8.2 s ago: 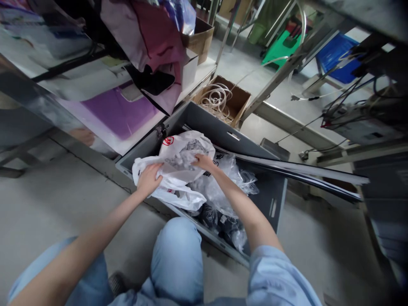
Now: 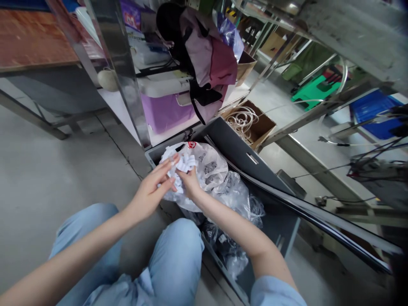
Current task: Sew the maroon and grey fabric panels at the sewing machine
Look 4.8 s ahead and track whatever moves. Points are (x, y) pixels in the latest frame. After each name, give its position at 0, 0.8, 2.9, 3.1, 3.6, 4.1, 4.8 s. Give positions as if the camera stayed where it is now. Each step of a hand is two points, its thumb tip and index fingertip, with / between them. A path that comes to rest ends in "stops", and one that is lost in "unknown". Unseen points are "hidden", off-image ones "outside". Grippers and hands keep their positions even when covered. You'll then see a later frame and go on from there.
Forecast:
clear bag of white labels: (177, 172) (174, 178) (168, 178) (164, 177) (151, 182) outside hidden
white plastic shopping bag with red logo: (201, 172) (201, 172) (201, 172) (199, 168) (162, 138) stops
left hand: (175, 178)/(182, 163) (162, 163)/(170, 161) (156, 169)/(163, 156) (153, 166)/(160, 152) (148, 163)/(158, 147) (19, 156)/(89, 140) unknown
right hand: (175, 168)/(178, 160) (198, 191)/(192, 186) (199, 157)/(200, 157) (208, 156)/(207, 155) (160, 182)/(151, 177) unknown

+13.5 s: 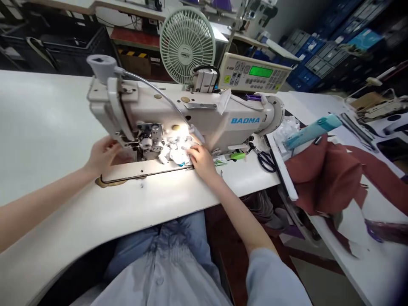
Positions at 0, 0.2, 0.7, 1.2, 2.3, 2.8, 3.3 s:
blue thread snips: (182, 162) (182, 162) (185, 161) hidden (225, 185) stops
purple thread snips: hidden hidden (191, 173) (226, 178) (233, 175) stops
right hand: (193, 155)/(186, 151) (195, 155)/(187, 148) (199, 175)/(196, 171) (229, 180)/(226, 175) (244, 158)/(244, 154) (246, 162)/(241, 159) (236, 161)/(235, 156)

